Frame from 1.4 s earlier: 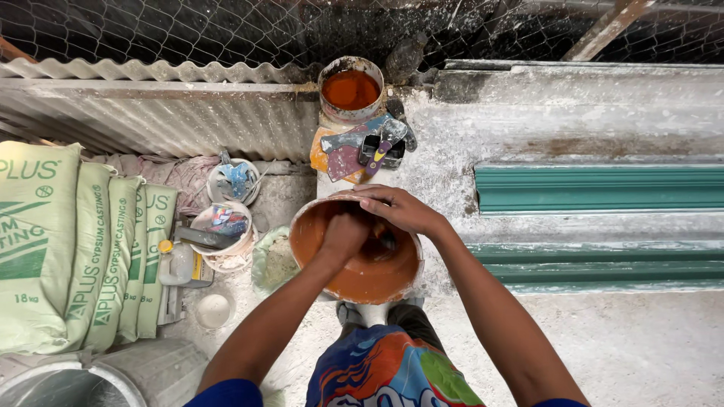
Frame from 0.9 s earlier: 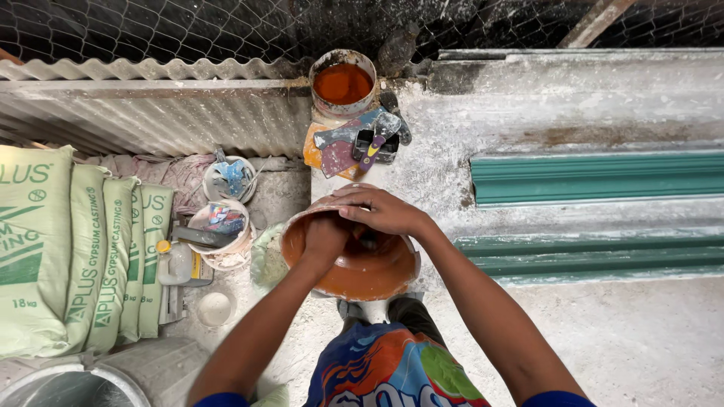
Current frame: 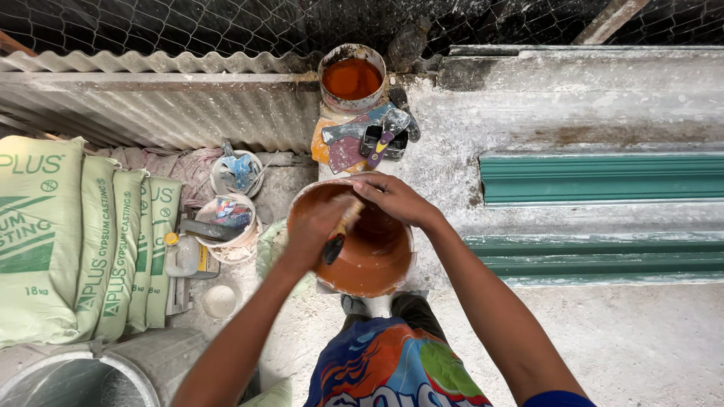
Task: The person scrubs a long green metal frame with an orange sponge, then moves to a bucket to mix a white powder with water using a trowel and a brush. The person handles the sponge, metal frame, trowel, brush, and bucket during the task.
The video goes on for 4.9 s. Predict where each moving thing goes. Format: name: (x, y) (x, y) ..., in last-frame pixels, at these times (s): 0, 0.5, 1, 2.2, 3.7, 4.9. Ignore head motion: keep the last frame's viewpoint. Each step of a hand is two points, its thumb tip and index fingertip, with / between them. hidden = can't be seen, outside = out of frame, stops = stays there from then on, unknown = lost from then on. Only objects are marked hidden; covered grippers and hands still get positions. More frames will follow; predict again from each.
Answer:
orange plastic bucket: (352, 241) (344, 238) (345, 238) (392, 228) (392, 236) (394, 236)
yellow paintbrush with black-tipped handle: (343, 228) (335, 230) (359, 250) (317, 130) (363, 73) (369, 67)
left hand: (346, 223)/(353, 205) (360, 233)/(353, 246) (376, 260)/(372, 257) (323, 131)/(317, 125) (366, 64)/(362, 69) (330, 208)/(330, 201)
right hand: (357, 188)/(350, 183) (351, 186)/(348, 181) (356, 191)/(352, 181) (459, 190)/(455, 210) (439, 192)/(429, 197) (436, 212)/(437, 203)

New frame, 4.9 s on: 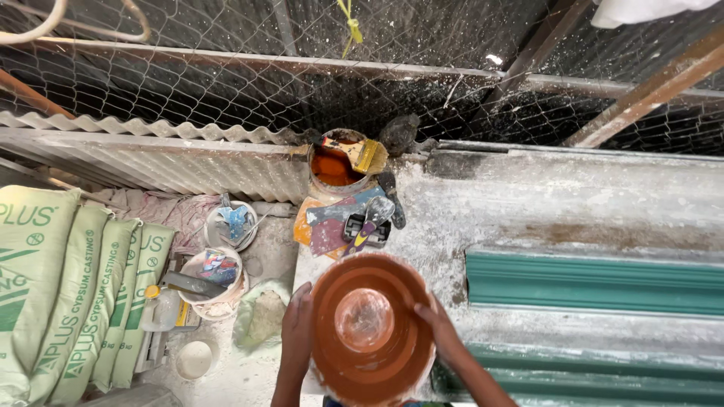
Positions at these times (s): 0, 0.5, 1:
orange plastic bucket: (371, 328) (382, 367) outside
left hand: (304, 296)/(307, 284) (330, 317)/(341, 302) outside/(473, 388)
right hand: (417, 305)/(421, 290) (441, 353)/(442, 326) outside

